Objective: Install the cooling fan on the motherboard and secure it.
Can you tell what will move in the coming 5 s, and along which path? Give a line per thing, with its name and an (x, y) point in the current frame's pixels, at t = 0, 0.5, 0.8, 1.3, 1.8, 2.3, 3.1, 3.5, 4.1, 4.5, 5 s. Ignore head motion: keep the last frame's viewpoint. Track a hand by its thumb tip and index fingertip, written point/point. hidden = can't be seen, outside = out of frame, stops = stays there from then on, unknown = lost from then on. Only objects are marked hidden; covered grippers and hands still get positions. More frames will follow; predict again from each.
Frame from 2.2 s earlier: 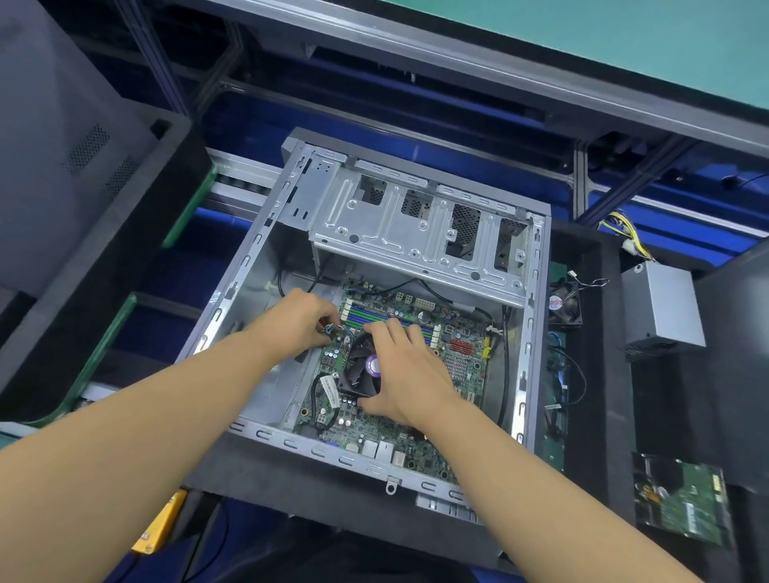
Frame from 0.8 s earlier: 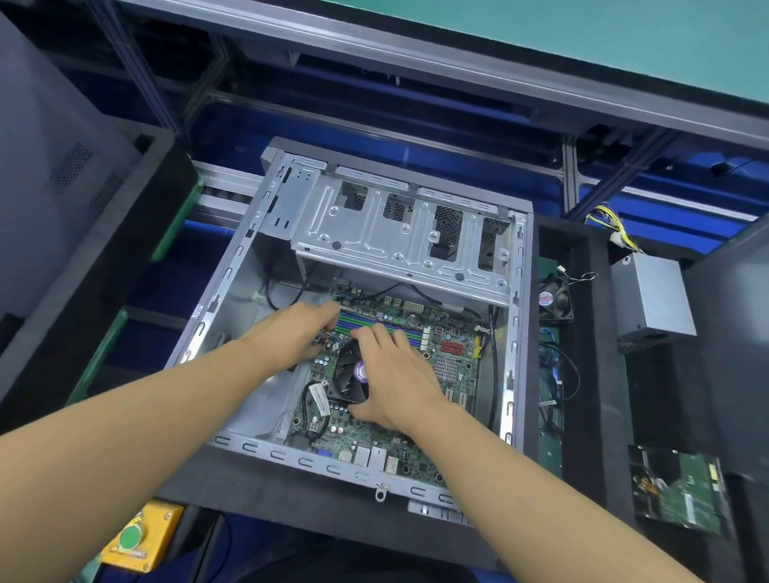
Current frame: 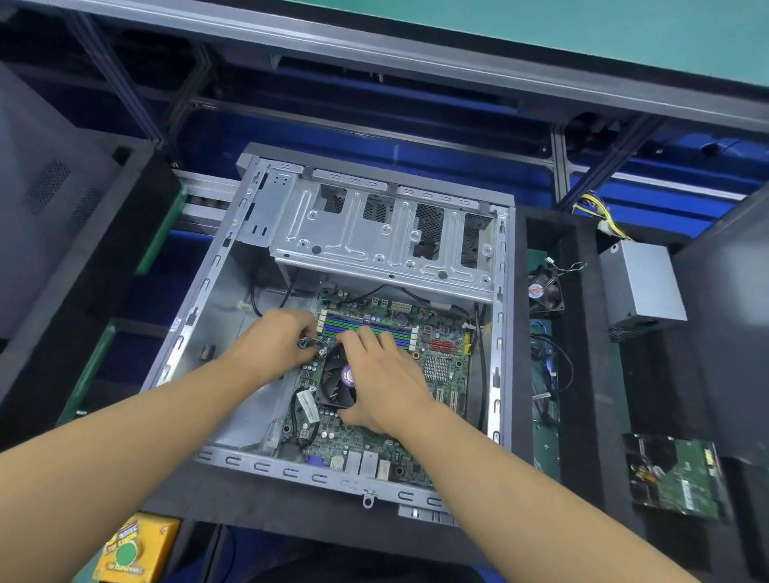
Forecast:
black CPU cooling fan with purple hub label: (350, 376) (349, 377) (349, 377) (349, 376) (338, 391) stops
left hand: (310, 348)/(308, 341) (309, 347)/(308, 337) (301, 346)/(303, 344) (300, 351)/(311, 332) (232, 340)/(237, 344) outside outside outside outside unknown
right hand: (338, 413)/(342, 338) (338, 413)/(341, 338) (338, 412)/(341, 336) (339, 417)/(339, 341) (221, 375)/(202, 326) outside outside outside outside unknown

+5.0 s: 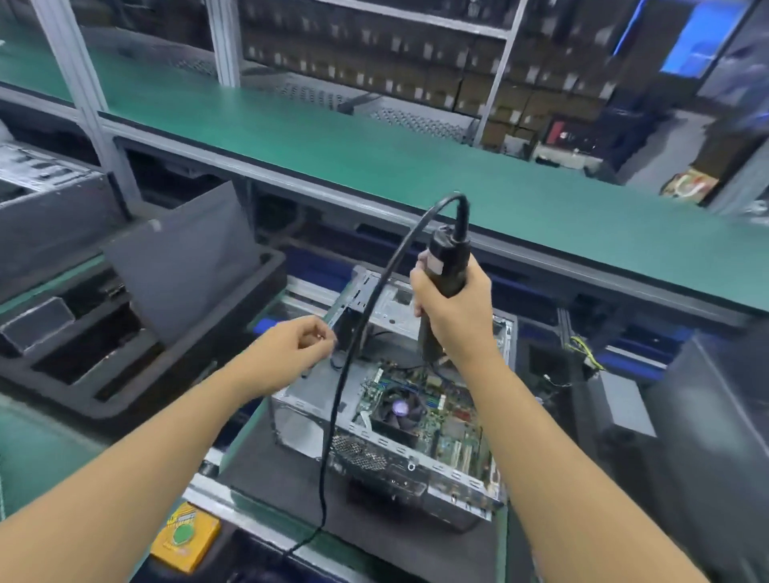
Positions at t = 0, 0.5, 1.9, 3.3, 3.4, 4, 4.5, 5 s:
black corded electric screwdriver: (441, 288) (510, 296) (488, 300) (484, 299) (477, 297) (481, 296) stops
left hand: (333, 343)/(331, 350) (407, 435)/(424, 381) (401, 445)/(417, 405) (398, 443)/(408, 408) (400, 443)/(410, 408) (408, 448)/(414, 406) (414, 448)/(419, 400) (414, 445)/(413, 405)
right hand: (411, 272)/(422, 269) (477, 291)/(479, 289) (470, 293)/(475, 303) (463, 295)/(475, 301) (454, 292)/(461, 299) (457, 297)/(462, 301) (452, 294)/(459, 287) (448, 294)/(454, 293)

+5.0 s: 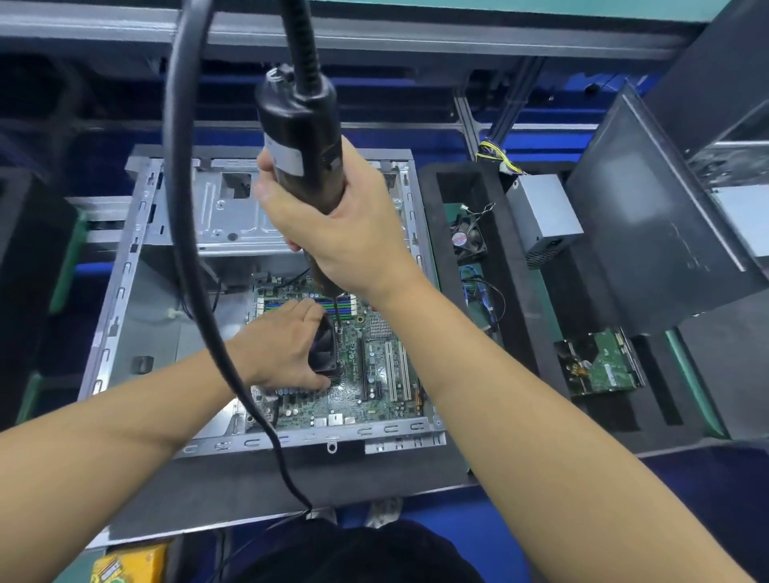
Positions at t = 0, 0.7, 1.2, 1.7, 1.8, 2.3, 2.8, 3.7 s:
black corded electric screwdriver: (310, 174) (325, 170) (318, 182) (305, 188) (309, 183) (327, 190) (323, 196) (345, 174)
right hand: (259, 184)/(274, 176) (274, 177)/(284, 161) (268, 193)/(278, 184) (247, 194)/(266, 188) (249, 193)/(267, 188) (272, 203)/(283, 205) (264, 198)/(281, 193) (281, 170)/(293, 160)

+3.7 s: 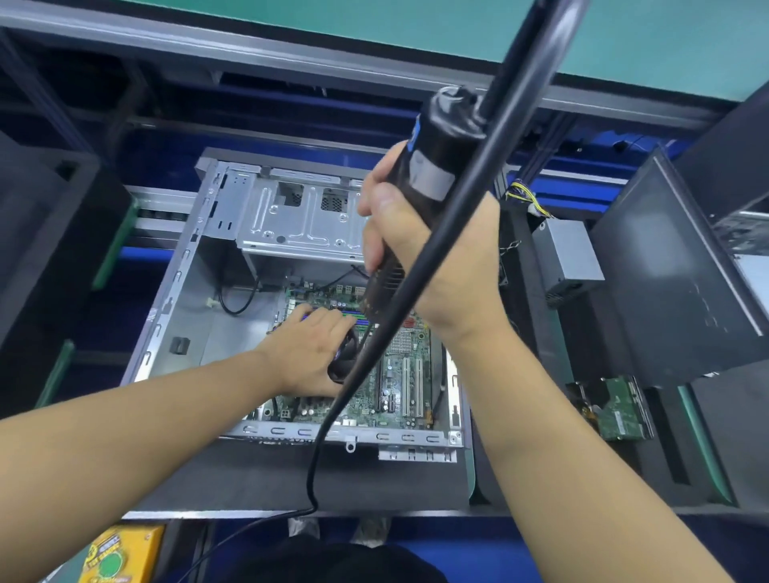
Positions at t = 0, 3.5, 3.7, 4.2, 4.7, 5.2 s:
black corded electric screwdriver: (418, 198) (237, 225) (370, 208) (426, 233) (357, 181) (266, 201)
left hand: (359, 390)/(346, 337) (328, 369)/(361, 337) (335, 355)/(365, 331) (338, 367)/(338, 341) (368, 392)/(322, 358) (374, 395)/(314, 358)
right hand: (366, 189)/(377, 182) (177, 204)/(198, 183) (323, 188)/(319, 160) (378, 217)/(370, 190) (319, 175)/(311, 155) (233, 221)/(200, 198)

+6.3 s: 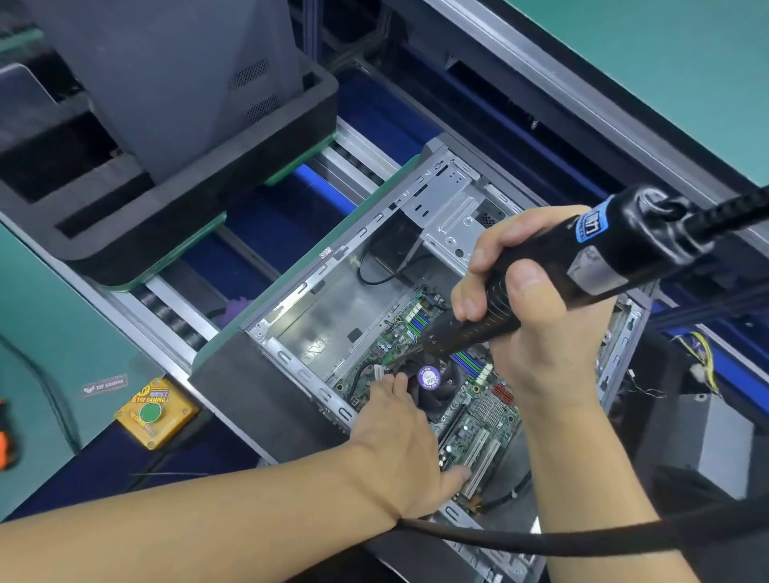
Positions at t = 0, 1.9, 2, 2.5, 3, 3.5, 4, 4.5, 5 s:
black corded electric screwdriver: (559, 276) (499, 300) (502, 291) (495, 278) (509, 275) (506, 276) (735, 273) (605, 258) (593, 258)
left hand: (460, 461)/(414, 384) (436, 442)/(414, 391) (430, 434)/(411, 384) (456, 454)/(412, 396) (451, 455)/(411, 399) (437, 448)/(407, 403) (450, 430)/(412, 409) (437, 405)/(415, 371) (429, 374)/(405, 385)
right hand: (495, 257)/(503, 233) (420, 285)/(393, 268) (430, 280)/(439, 268) (426, 269)/(430, 253) (452, 261)/(453, 245) (442, 260)/(438, 238) (674, 231)/(694, 211) (553, 226)/(571, 207) (542, 229)/(550, 213)

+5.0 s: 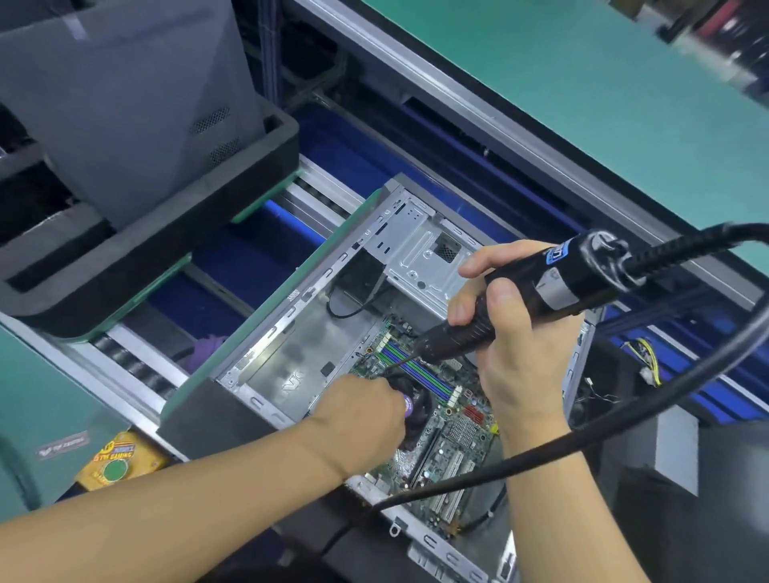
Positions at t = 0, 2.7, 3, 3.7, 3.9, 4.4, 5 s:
black corded electric screwdriver: (526, 298) hidden (481, 286) (633, 441) (620, 440) (603, 441) (635, 448)
left hand: (400, 404)/(379, 418) (382, 389)/(347, 437) (373, 401)/(345, 437) (391, 446)/(435, 392) (386, 443)/(432, 391) (387, 443)/(429, 392) (386, 443)/(426, 393)

